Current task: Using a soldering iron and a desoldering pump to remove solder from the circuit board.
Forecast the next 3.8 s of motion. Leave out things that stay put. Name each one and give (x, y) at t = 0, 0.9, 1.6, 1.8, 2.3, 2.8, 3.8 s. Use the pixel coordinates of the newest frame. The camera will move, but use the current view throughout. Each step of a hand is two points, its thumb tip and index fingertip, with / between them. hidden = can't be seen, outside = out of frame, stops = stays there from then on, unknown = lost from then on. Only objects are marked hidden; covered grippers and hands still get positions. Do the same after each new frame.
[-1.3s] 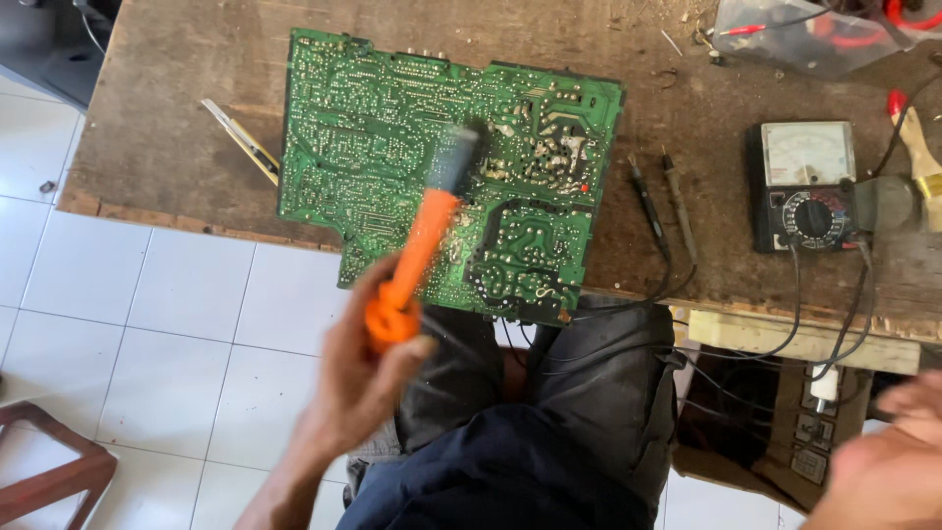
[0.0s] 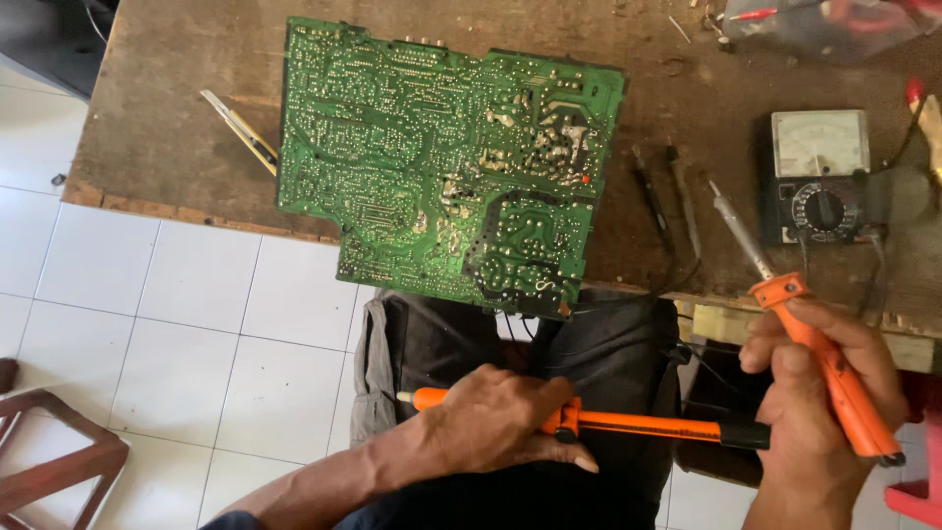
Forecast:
orange desoldering pump: (571, 420) (520, 366) (471, 294) (467, 278) (451, 213) (502, 228) (353, 271)
orange-handled soldering iron: (802, 327) (769, 321) (678, 317) (676, 316) (674, 316) (672, 318) (690, 360)
left hand: (590, 470)/(548, 409) (554, 401)/(529, 349) (477, 335)/(500, 275) (464, 319)/(506, 249) (440, 259)/(495, 152) (506, 277)/(539, 159) (434, 264)/(412, 252)
right hand: (785, 348)/(798, 315) (778, 341)/(780, 314) (686, 330)/(686, 310) (684, 331)/(683, 310) (684, 331)/(680, 309) (681, 332)/(675, 313) (696, 385)/(708, 351)

